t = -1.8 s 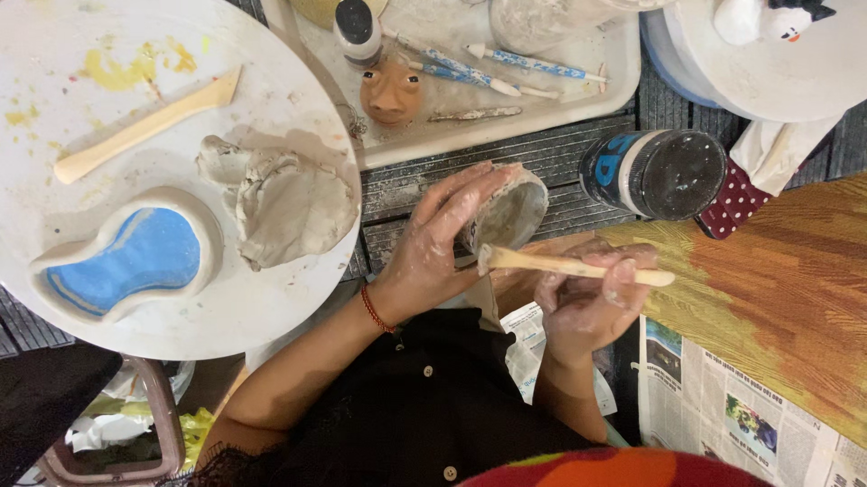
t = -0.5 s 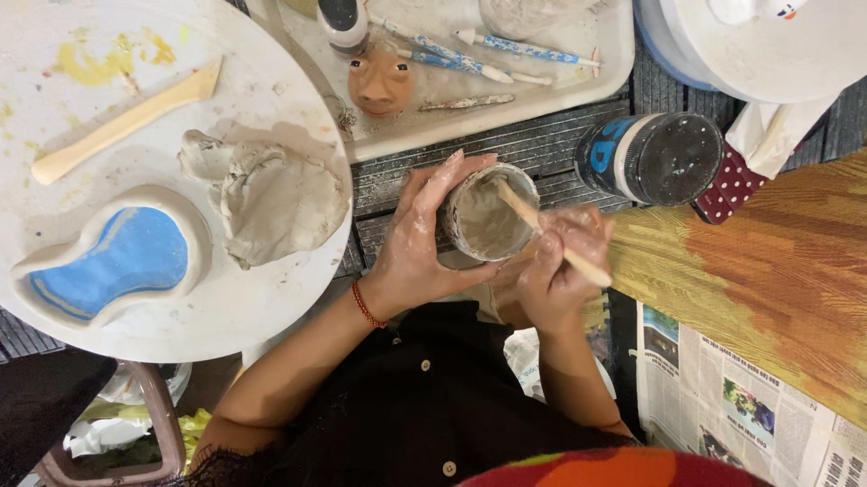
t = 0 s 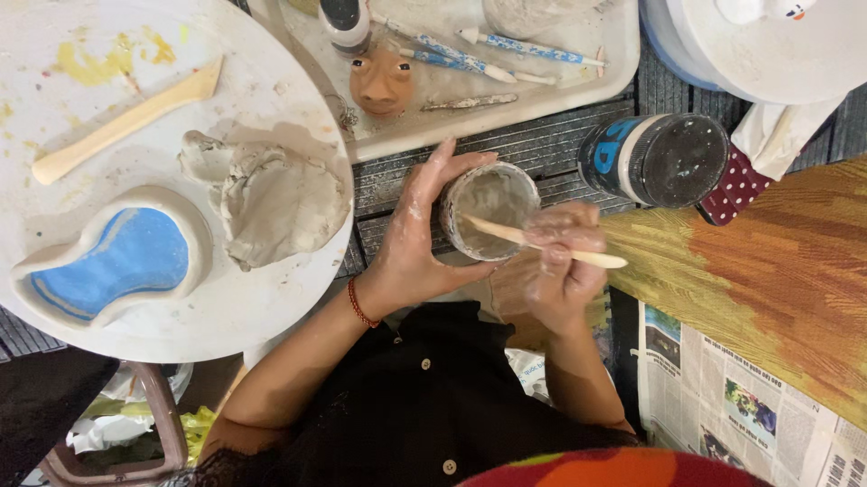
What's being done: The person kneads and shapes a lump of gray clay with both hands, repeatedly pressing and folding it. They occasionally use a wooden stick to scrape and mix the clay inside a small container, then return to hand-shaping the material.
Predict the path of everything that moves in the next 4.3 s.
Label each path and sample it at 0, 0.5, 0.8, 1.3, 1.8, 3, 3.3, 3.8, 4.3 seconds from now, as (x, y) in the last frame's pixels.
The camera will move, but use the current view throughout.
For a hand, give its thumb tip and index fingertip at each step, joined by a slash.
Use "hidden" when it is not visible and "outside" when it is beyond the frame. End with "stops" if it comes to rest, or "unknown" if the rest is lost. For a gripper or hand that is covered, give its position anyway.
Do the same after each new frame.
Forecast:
wooden sculpting stick: (542, 242) (530, 249) (539, 233) (541, 222) (558, 246) (535, 247) (568, 273) (535, 244) (521, 239)
left hand: (499, 261)/(450, 134) (503, 248)/(426, 130) (497, 258)/(436, 127) (493, 269)/(455, 136) (498, 262)/(445, 145) (504, 260)/(449, 153) (496, 257)/(434, 144) (503, 253)/(440, 160) (498, 247)/(437, 158)
right hand: (552, 240)/(546, 239) (520, 266)/(527, 259) (535, 241)/(533, 230) (542, 224)/(536, 221) (569, 236)/(555, 236) (581, 232)/(555, 243) (607, 262)/(580, 260) (546, 218)/(529, 242) (545, 220)/(518, 232)

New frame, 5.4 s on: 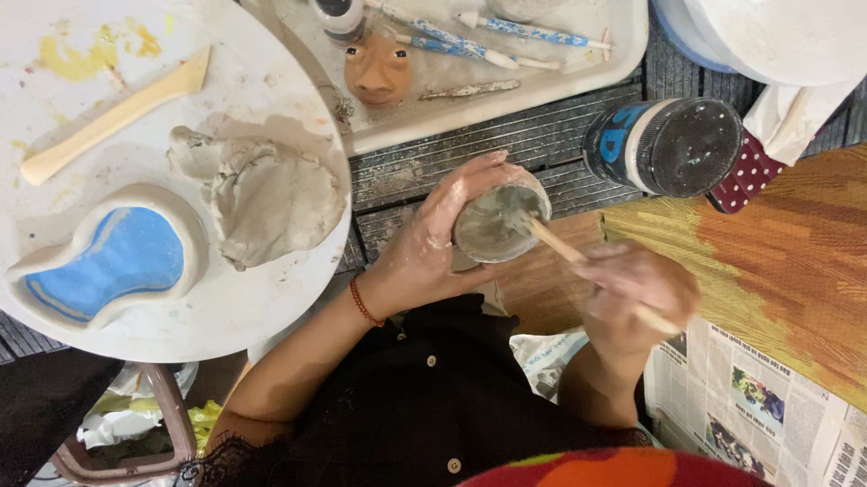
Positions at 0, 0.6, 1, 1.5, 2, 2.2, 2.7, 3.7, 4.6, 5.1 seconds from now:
wooden sculpting stick: (596, 271) (548, 253) (560, 259) (577, 258) (554, 248) (571, 246) (575, 253) (561, 259) (588, 220) (532, 255)
small clay-smeared container: (500, 218) (500, 219) (501, 220) (508, 228) (507, 225) (507, 221) (507, 217) (508, 221) (457, 196) (457, 196)
large lump of gray clay: (278, 202) (278, 202) (278, 202) (278, 202) (278, 202) (278, 202) (278, 202) (278, 202) (278, 202) (339, 210)
left hand: (504, 264)/(505, 174) (508, 263)/(487, 157) (508, 262)/(474, 154) (509, 279)/(502, 151) (505, 272)/(499, 152) (509, 267)/(493, 140) (510, 269)/(482, 148) (513, 280)/(480, 145) (392, 221)/(326, 148) (330, 206)/(294, 158)
right hand: (624, 280)/(600, 272) (569, 242)/(536, 243) (598, 236)/(573, 240) (567, 241)/(563, 253) (567, 222)/(535, 247) (621, 219)/(578, 240) (610, 236)/(575, 256) (621, 221)/(593, 229) (602, 251)/(599, 235) (537, 251)/(555, 229)

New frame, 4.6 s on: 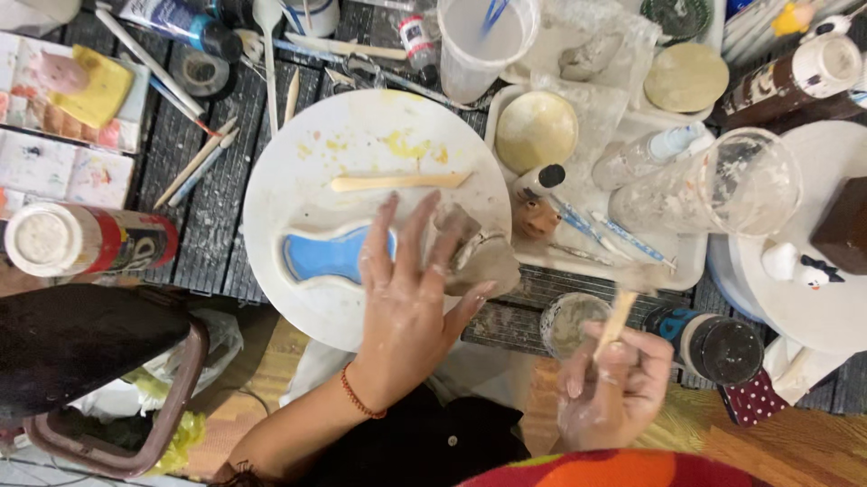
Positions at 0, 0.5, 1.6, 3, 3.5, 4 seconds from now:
wooden sculpting stick: (614, 325) (574, 339) (539, 312) (533, 331) (537, 329) (591, 310)
large lump of gray clay: (484, 264) (468, 266) (453, 303) (441, 319) (423, 309) (461, 310)
left hand: (481, 287)/(463, 227) (456, 263)/(453, 227) (478, 364)/(485, 256) (449, 378)/(476, 279) (437, 374)/(462, 268) (488, 362)/(484, 268)
right hand: (623, 350)/(621, 338) (578, 337)/(596, 322) (541, 317)/(543, 322) (556, 341)/(563, 340) (556, 329)/(551, 337) (618, 335)/(618, 320)

